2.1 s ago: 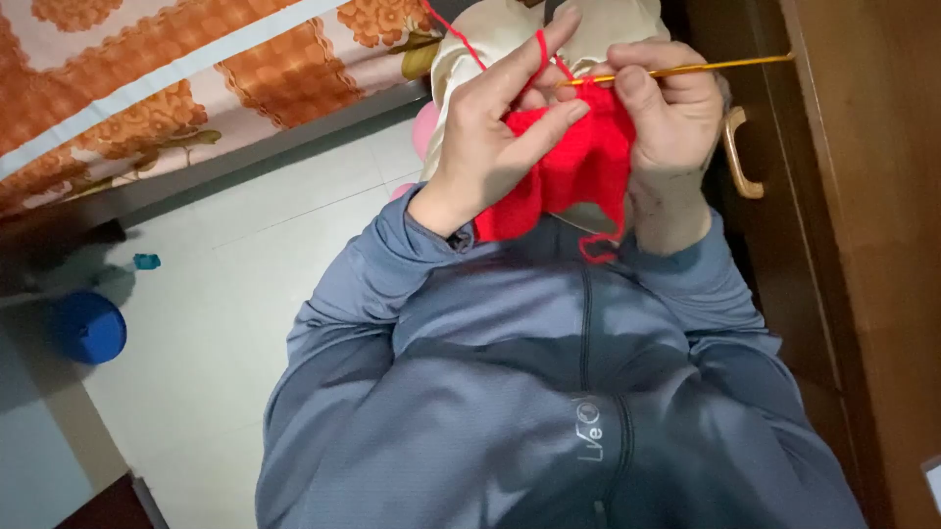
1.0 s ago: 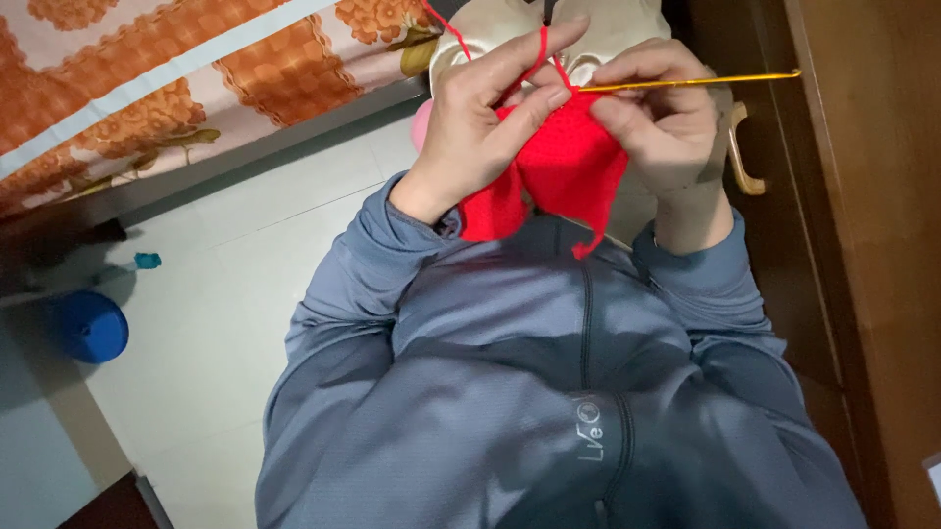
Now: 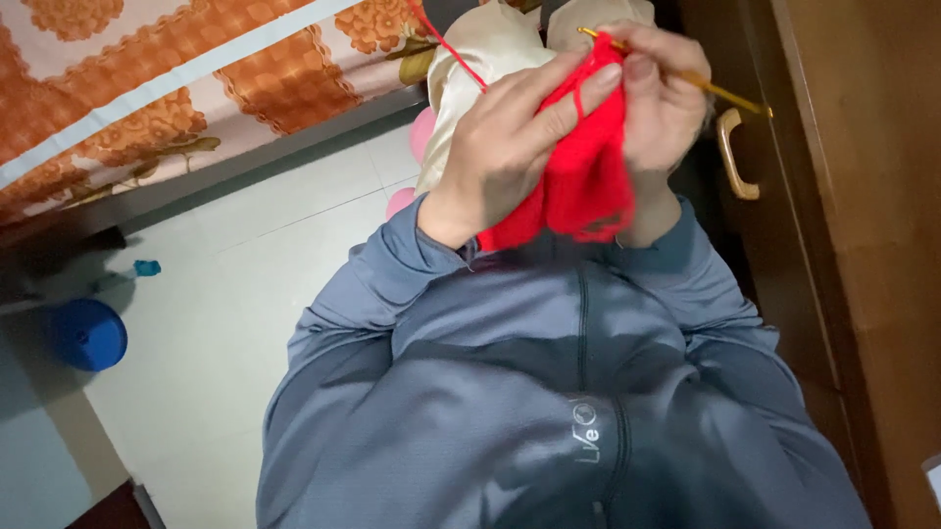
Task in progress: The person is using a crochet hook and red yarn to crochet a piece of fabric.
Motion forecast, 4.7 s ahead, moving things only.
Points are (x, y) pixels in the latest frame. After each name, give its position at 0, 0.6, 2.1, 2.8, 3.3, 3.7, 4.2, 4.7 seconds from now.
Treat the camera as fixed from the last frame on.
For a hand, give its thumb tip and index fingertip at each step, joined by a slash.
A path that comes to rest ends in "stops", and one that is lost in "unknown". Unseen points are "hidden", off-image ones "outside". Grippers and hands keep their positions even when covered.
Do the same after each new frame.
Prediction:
gold crochet hook: (676, 72) (674, 107) (652, 117) (689, 79) (709, 84) (712, 69) (682, 131) (683, 165)
red crocheted fabric: (576, 165) (562, 182) (558, 186) (560, 182) (560, 182) (559, 182) (559, 179) (554, 187)
red yarn strand: (578, 97) (529, 43) (557, 40) (535, 50) (540, 51) (545, 54) (542, 47) (538, 48)
left hand: (568, 112)/(602, 77) (563, 100)/outside (570, 120)/(579, 7) (547, 125)/(562, 24) (543, 121)/(565, 24) (540, 122)/(567, 25) (552, 107)/(562, 13) (568, 110)/(572, 23)
right hand: (638, 59)/(632, 40) (622, 100)/(623, 89) (599, 109)/(586, 101) (624, 96)/(615, 88) (629, 101)/(616, 93) (640, 99)/(625, 87) (606, 107)/(590, 101) (633, 136)/(618, 131)

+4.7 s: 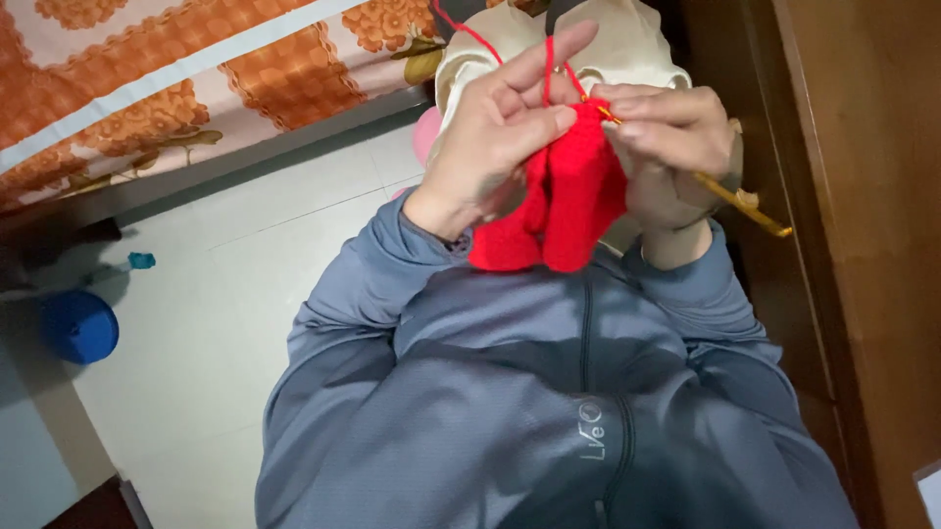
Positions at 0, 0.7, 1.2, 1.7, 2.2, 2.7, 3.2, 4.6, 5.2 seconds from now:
gold crochet hook: (691, 172) (706, 120) (691, 85) (692, 99) (720, 121) (730, 88) (705, 110) (693, 84) (717, 88)
red crocheted fabric: (562, 191) (574, 175) (595, 165) (574, 174) (560, 195) (549, 204) (557, 196) (554, 187) (550, 187)
red yarn strand: (550, 53) (562, 76) (571, 91) (549, 62) (558, 60) (572, 77) (576, 64) (554, 66) (545, 55)
left hand: (577, 114)/(584, 29) (559, 117)/(595, 58) (590, 107)/(598, 62) (572, 108)/(576, 28) (588, 130)/(594, 39) (576, 143)/(612, 70) (592, 137)/(608, 31) (554, 131)/(590, 50) (553, 119)/(573, 25)
right hand: (643, 142)/(627, 137) (644, 118)/(631, 107) (666, 78)/(663, 49) (661, 96)/(651, 80) (638, 113)/(626, 106) (672, 104)/(660, 102) (626, 119)/(610, 119) (639, 93)/(628, 90) (639, 105)/(629, 94)

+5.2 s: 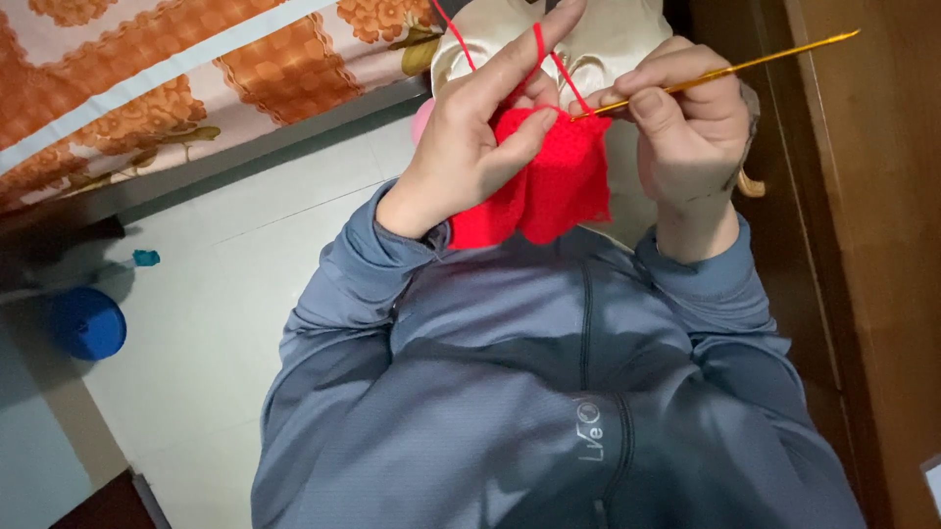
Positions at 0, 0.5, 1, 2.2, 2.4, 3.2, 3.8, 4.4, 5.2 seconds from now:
gold crochet hook: (720, 72) (711, 108) (635, 175) (696, 123) (688, 87) (697, 104) (737, 94) (680, 93) (555, 41)
red crocheted fabric: (547, 179) (549, 173) (562, 183) (574, 156) (577, 147) (562, 162) (559, 187) (560, 171) (509, 146)
red yarn strand: (540, 41) (547, 51) (522, 35) (546, 61) (576, 99) (538, 44) (549, 52) (552, 43) (483, 50)
left hand: (549, 108)/(568, 8) (551, 107)/(574, 21) (574, 99)/outside (560, 104)/(582, 33) (585, 96)/(611, 66) (585, 106)/(569, 9) (563, 109)/(595, 44) (565, 75)/(585, 19) (494, 72)/(509, 46)
right hand: (639, 92)/(629, 81) (626, 104)/(603, 93) (596, 114)/(588, 110) (644, 103)/(637, 81) (646, 73)/(639, 49) (639, 97)/(632, 79) (668, 96)/(643, 96) (601, 102)/(591, 67) (539, 74)/(538, 59)

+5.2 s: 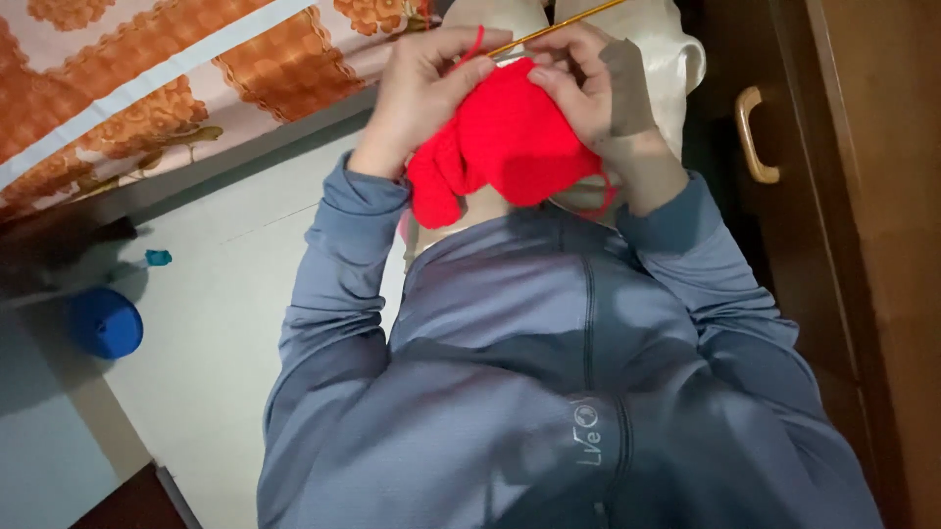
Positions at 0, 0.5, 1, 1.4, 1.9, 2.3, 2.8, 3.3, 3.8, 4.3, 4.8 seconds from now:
gold crochet hook: (551, 28) (544, 29) (572, 85) (591, 86) (619, 57) (659, 40) (669, 45) (656, 46) (626, 61) (639, 57) (639, 63)
red crocheted fabric: (507, 140) (510, 141) (521, 162) (530, 167) (520, 176) (571, 130) (592, 147) (587, 141) (611, 133) (552, 134) (565, 121)
red yarn strand: (479, 38) (475, 47) (499, 63) (515, 53) (540, 43) (590, 27) (591, 40) (594, 46) (597, 53) stops
left hand: (489, 63)/(503, 35) (492, 62)/(500, 38) (518, 94)/(525, 47) (548, 117)/(537, 23) (470, 129)/(560, 25) (504, 62)/(571, 16) (484, 56)/(527, 36) unknown
right hand: (536, 63)/(534, 48) (548, 73)/(552, 39) (537, 94)/(529, 84) (553, 84)/(546, 77) (577, 69)/(580, 68) (638, 46)/(634, 46) (644, 59)/(639, 57) (648, 50)/(646, 49) (649, 48)/(653, 32) (654, 44)/(661, 37) (657, 61)/(652, 46)

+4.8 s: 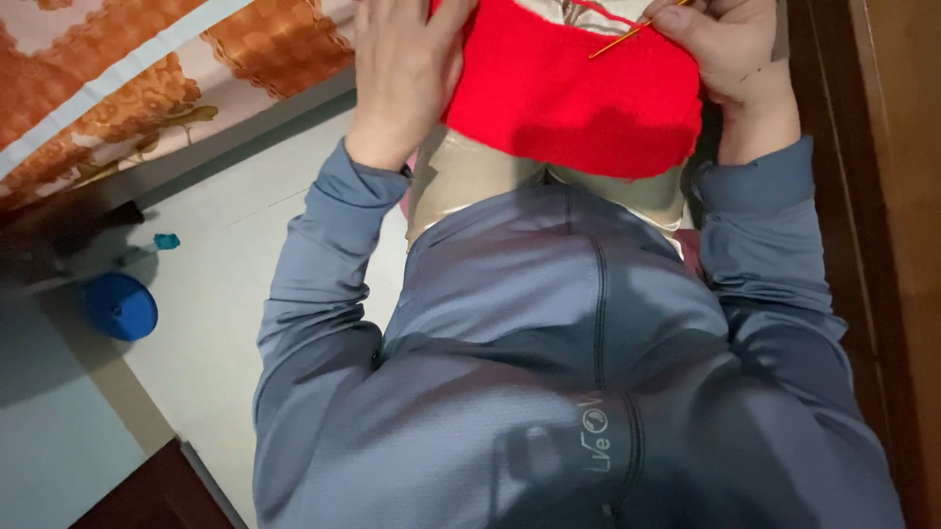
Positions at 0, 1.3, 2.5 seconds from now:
red crocheted fabric: (566, 91) (558, 109) (565, 115)
left hand: (447, 24)/outside (552, 118)/(507, 29) (530, 136)/(520, 47)
right hand: (666, 20)/(660, 4) (650, 27)/(648, 24) (662, 27)/(655, 25)

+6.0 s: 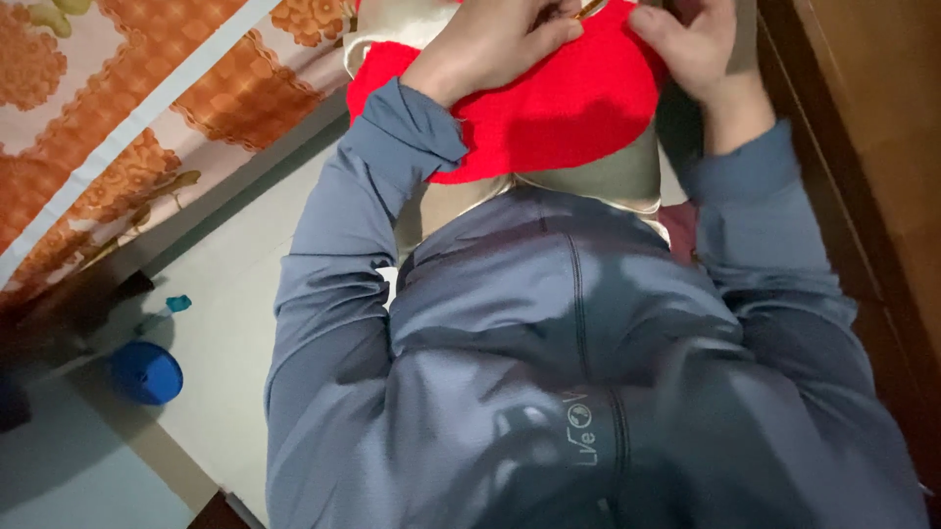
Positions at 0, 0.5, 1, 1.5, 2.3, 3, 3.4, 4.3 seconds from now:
gold crochet hook: (591, 7) (595, 20) (611, 30) (597, 68) (583, 82) (590, 72) (591, 76) (606, 81)
red crocheted fabric: (537, 110) (537, 117) (533, 129) (528, 155) (525, 159) (524, 159) (525, 161) (550, 165)
red yarn strand: hidden hidden (539, 48) (527, 67) (491, 68) (495, 32) (501, 76) (362, 19)
left hand: (576, 22)/(560, 25) (584, 39)/(567, 47) outside/(492, 30) (555, 87)/(509, 84) (443, 17)/(522, 12) outside outside/(408, 9) (433, 160)/(474, 116)

